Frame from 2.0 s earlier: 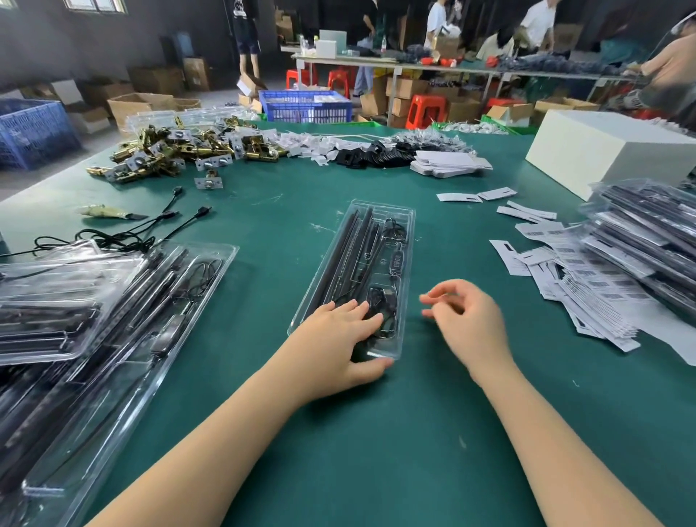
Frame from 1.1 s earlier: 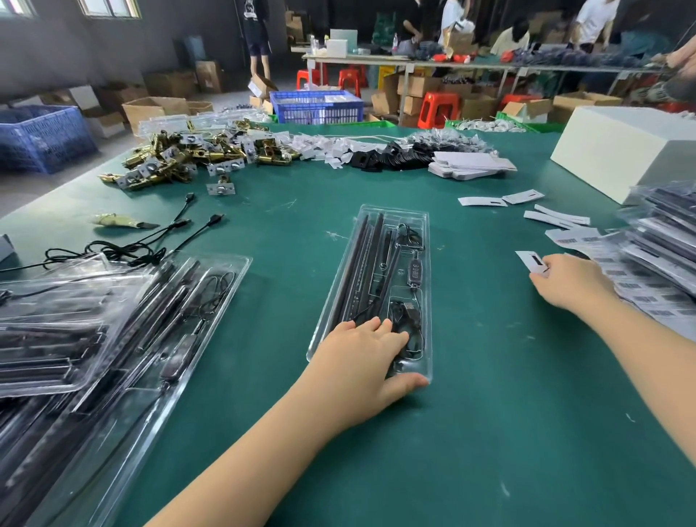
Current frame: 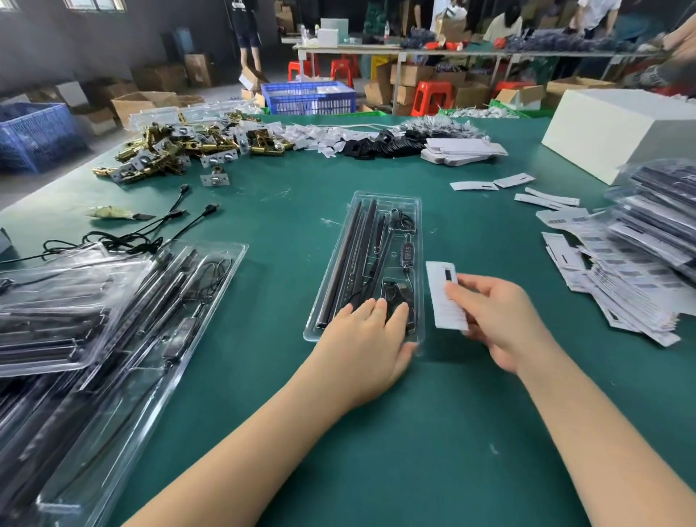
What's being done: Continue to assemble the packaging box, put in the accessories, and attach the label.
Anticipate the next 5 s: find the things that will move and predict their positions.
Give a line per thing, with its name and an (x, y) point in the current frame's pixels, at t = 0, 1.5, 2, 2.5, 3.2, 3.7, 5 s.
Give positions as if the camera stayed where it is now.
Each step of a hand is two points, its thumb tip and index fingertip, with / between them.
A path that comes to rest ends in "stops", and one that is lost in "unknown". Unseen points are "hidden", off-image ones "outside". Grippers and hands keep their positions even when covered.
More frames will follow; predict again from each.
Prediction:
small white printed card: (446, 294) (408, 299) (398, 294) (396, 295) (398, 290) (400, 294) (396, 300)
left hand: (410, 339)/(400, 294) (401, 319)/(398, 299) (410, 329)/(406, 296) (414, 336)/(398, 310) (394, 342)/(387, 328) (413, 317)/(393, 303) (409, 351)/(404, 302)
right hand: (443, 289)/(441, 286) (417, 288)/(401, 289) (412, 289)/(396, 288) (401, 310)/(391, 285) (401, 308)/(411, 275) (404, 316)/(413, 274) (437, 289)/(434, 269)

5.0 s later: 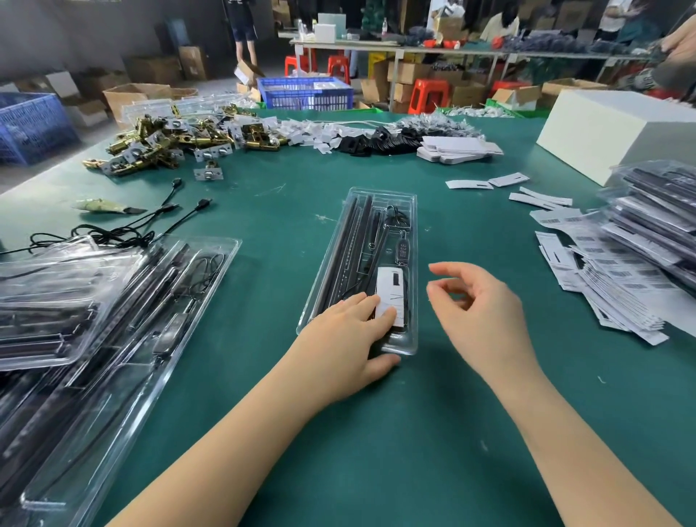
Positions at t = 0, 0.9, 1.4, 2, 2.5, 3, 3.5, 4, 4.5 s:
clear plastic blister package with black rods and cable: (365, 263) (389, 271) (387, 239) (359, 240) (304, 233) (298, 230) (295, 228) (322, 240) (359, 267)
small white printed card: (390, 296) (420, 306) (421, 282) (403, 293) (361, 263) (359, 262) (359, 260) (372, 272) (397, 300)
left hand: (402, 347)/(399, 298) (436, 352)/(402, 368) (353, 281)/(334, 268) (379, 312)/(359, 289) (345, 283)/(330, 268) (345, 280)/(323, 265) (343, 280)/(325, 266) (354, 292)/(341, 275) (364, 310)/(367, 303)
right hand: (431, 285)/(428, 265) (416, 298)/(412, 312) (417, 288)/(414, 270) (399, 299)/(396, 276) (380, 312)/(377, 309) (383, 313)/(390, 304) (383, 301)/(389, 298) (388, 300)/(384, 299) (403, 297)/(387, 304)

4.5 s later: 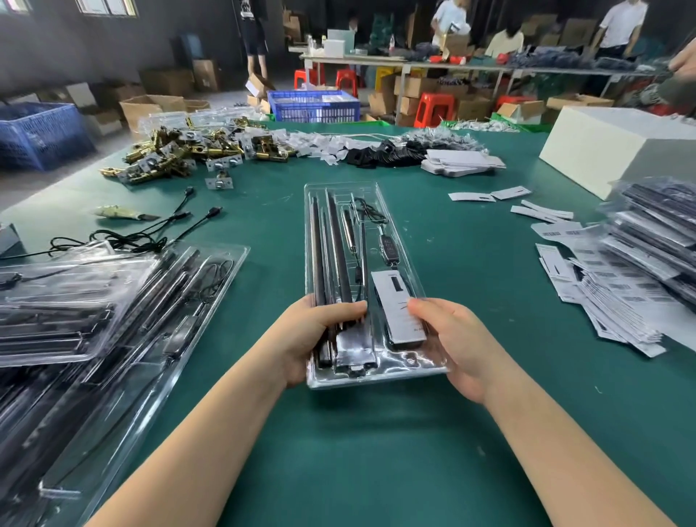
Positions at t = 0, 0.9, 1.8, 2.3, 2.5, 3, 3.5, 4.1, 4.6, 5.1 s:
clear plastic blister package with black rods and cable: (362, 274) (410, 322) (396, 293) (397, 305) (399, 305) (402, 307) (397, 297) (462, 141) (419, 298) (421, 310)
small white printed card: (398, 306) (427, 384) (423, 342) (420, 355) (423, 355) (423, 364) (424, 351) (521, 227) hidden hidden
left hand: (366, 316)/(369, 309) (392, 353)/(395, 342) (375, 314)/(381, 316) (380, 324)/(383, 323) (380, 323)/(384, 324) (383, 331)/(389, 324) (378, 318)/(384, 317) (311, 259)/(332, 260) (274, 255)/(275, 256) (318, 294)/(318, 276)
right hand: (403, 303)/(388, 310) (434, 301)/(435, 306) (437, 278)/(429, 286) (447, 273)/(445, 300) (447, 277)/(452, 299) (452, 268)/(439, 296) (438, 273)/(420, 292) (503, 140)/(496, 113) (474, 312)/(427, 301) (545, 295)/(570, 269)

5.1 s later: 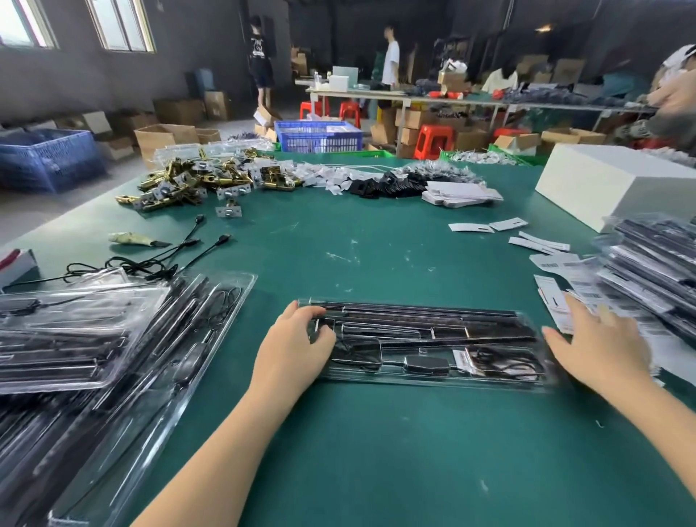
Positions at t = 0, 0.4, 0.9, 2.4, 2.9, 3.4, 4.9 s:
long white sheet of barcode labels: (631, 309) (628, 318) (622, 311) (382, 382) (370, 370) (380, 376) (372, 402)
left hand: (324, 324)/(324, 305) (324, 324)/(325, 307) (323, 323)/(325, 308) (347, 320)/(350, 319) (359, 333)/(373, 328) (365, 329)/(365, 296) (392, 346)/(390, 334)
right hand: (545, 328)/(569, 302) (585, 327)/(590, 325) (595, 324)/(597, 333) (357, 340)/(350, 322) (392, 341)/(400, 332) (403, 337)/(393, 317) (388, 353)/(382, 353)

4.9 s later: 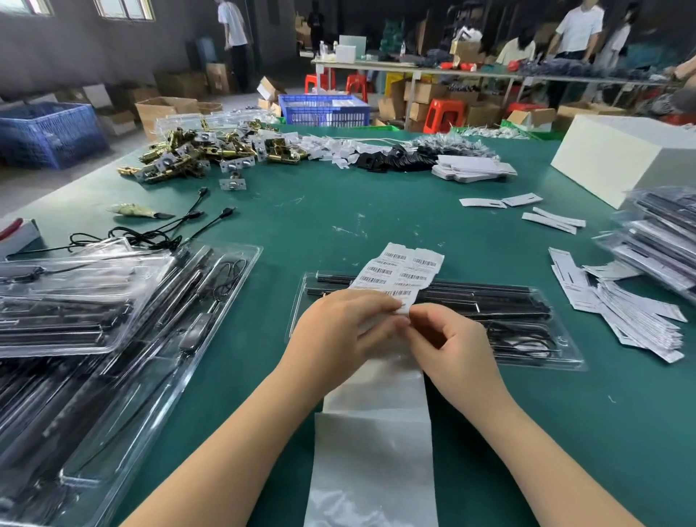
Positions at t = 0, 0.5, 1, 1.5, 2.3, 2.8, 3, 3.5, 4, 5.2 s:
long white sheet of barcode labels: (383, 364) (379, 361) (376, 364) (381, 370) (620, 268) (638, 261) (639, 276) stops
small barcode sticker: hidden hidden hidden (397, 321) (330, 268) (343, 284) (352, 280) (379, 275) (403, 270) (374, 316)
left hand: (400, 316)/(399, 305) (400, 314)/(401, 316) (399, 317)/(402, 314) (392, 312)/(397, 315) (307, 252)/(323, 266) (325, 269)/(346, 284) (343, 263)/(349, 271) (370, 289)/(364, 290) (380, 328)/(364, 278) (364, 311)/(361, 313)
right hand: (396, 324)/(390, 323) (389, 329)/(387, 323) (390, 329)/(389, 333) (390, 333)/(390, 336) (682, 263)/(663, 250) (593, 296)/(617, 286) (536, 272)/(540, 259) (380, 277)/(378, 302) (427, 271)/(418, 282) (393, 303)/(392, 320)

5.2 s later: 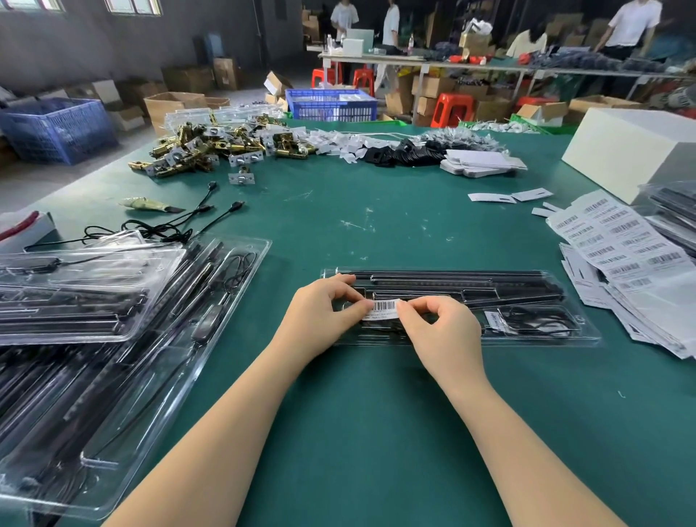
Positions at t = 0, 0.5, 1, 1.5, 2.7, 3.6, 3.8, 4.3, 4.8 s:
clear plastic blister package with black rods and cable: (455, 305) (455, 305) (455, 305) (446, 304) (449, 306) (459, 277) (456, 271) (451, 278) (475, 86)
small barcode sticker: (382, 310) (381, 313) (384, 315) (384, 313) (366, 306) (376, 282) (374, 276) hidden hidden
left hand: (372, 305)/(369, 307) (369, 306)/(363, 312) (363, 309)/(374, 306) (381, 334)/(387, 298) (308, 298)/(326, 264) (334, 280)/(338, 285) (330, 273)/(335, 276) (345, 279)/(347, 278) (370, 269)/(331, 226)
right hand: (402, 297)/(400, 314) (399, 303)/(400, 322) (373, 335)/(367, 304) (513, 356)/(527, 295) (565, 308)/(566, 311) (590, 287)/(590, 281) (582, 280)/(586, 276) (375, 293)/(364, 248) (507, 87)/(540, 42)

